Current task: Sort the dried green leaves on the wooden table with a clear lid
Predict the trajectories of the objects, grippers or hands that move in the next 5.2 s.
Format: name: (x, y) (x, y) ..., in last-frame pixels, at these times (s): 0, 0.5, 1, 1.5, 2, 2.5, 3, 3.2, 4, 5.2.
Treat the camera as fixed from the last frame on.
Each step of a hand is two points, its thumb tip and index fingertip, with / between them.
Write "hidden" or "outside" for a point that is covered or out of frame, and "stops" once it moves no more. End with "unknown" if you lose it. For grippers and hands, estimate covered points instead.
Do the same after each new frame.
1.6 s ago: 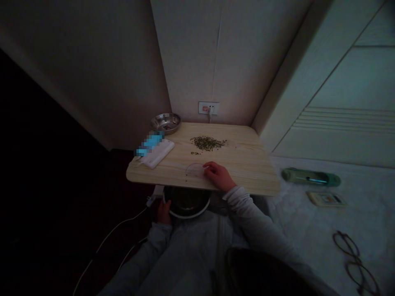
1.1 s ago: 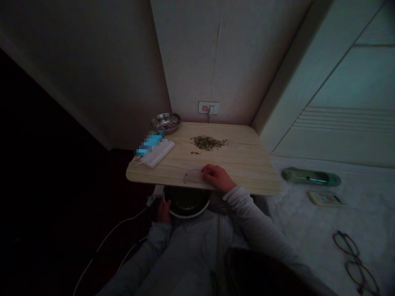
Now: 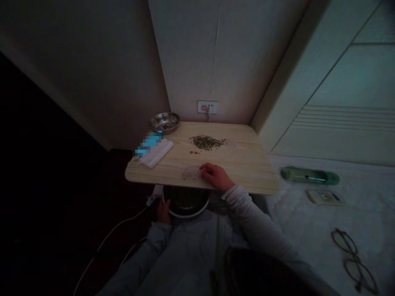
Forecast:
clear plastic lid: (193, 173) (191, 178) (192, 178) (192, 178) (192, 178) (193, 177) (203, 143) (202, 142) (199, 150) (204, 154)
right hand: (203, 174)/(200, 171) (203, 177)/(199, 174) (203, 178)/(200, 175) (203, 178)/(200, 174) (203, 178)/(200, 174) (204, 177)/(200, 174) (212, 146)/(210, 145) (210, 148)/(209, 145) (208, 151)/(206, 148) (212, 154)/(210, 153)

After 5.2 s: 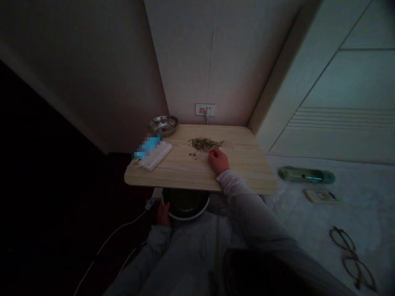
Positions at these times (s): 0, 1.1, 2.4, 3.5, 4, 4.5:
clear plastic lid: (202, 156) (199, 157) (199, 156) (195, 176) (195, 177) (200, 168)
right hand: (211, 156)/(209, 155) (209, 157)/(207, 156) (209, 157)/(206, 155) (206, 175)/(203, 173) (206, 177)/(203, 175) (210, 168)/(208, 166)

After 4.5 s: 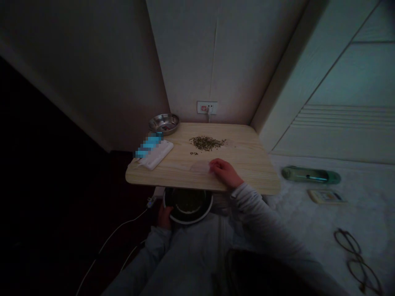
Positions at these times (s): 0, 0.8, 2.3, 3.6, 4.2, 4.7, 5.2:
clear plastic lid: (201, 167) (201, 145) (195, 159) (182, 160) (186, 168) (194, 158) (210, 164)
small bunch of dried green leaves: (194, 154) (194, 154) (190, 165) (186, 165) (191, 168) (195, 169) (195, 169)
right hand: (212, 167)/(209, 165) (209, 148)/(208, 147) (205, 159)/(202, 157) (190, 157)/(186, 157) (197, 165)/(193, 165) (205, 158)/(201, 156) (220, 166)/(218, 163)

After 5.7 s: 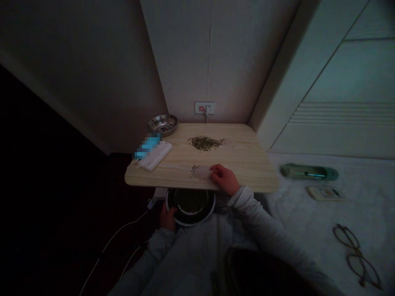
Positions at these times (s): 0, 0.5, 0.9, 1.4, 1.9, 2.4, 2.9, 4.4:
clear plastic lid: (203, 173) (195, 177) (196, 178) (199, 166) (201, 166) (204, 160) (202, 162) (199, 170)
right hand: (213, 175)/(210, 171) (206, 179)/(203, 175) (207, 179)/(203, 175) (210, 171)/(207, 166) (211, 171)/(208, 166) (215, 162)/(212, 160) (213, 165)/(210, 162) (211, 169)/(208, 167)

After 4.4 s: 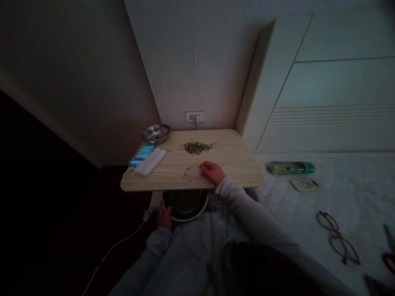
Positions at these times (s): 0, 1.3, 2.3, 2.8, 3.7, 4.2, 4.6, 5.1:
clear plastic lid: (193, 172) (194, 171) (192, 176) (192, 180) (185, 173) (186, 173) (185, 176) (184, 178)
right hand: (203, 171)/(200, 169) (204, 172)/(201, 169) (203, 175)/(200, 173) (203, 177)/(199, 176) (196, 171)/(193, 169) (196, 172)/(193, 169) (195, 174)/(192, 172) (195, 177)/(191, 174)

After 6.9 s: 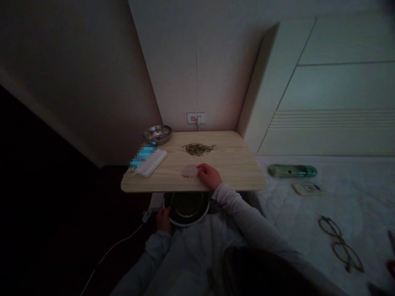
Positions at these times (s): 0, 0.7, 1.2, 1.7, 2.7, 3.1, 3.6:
clear plastic lid: (190, 171) (190, 175) (190, 174) (189, 174) (189, 175) (189, 175) (188, 179)
small bunch of dried green leaves: (188, 173) (185, 179) (184, 178) (184, 179) (183, 181) (180, 183) (180, 185)

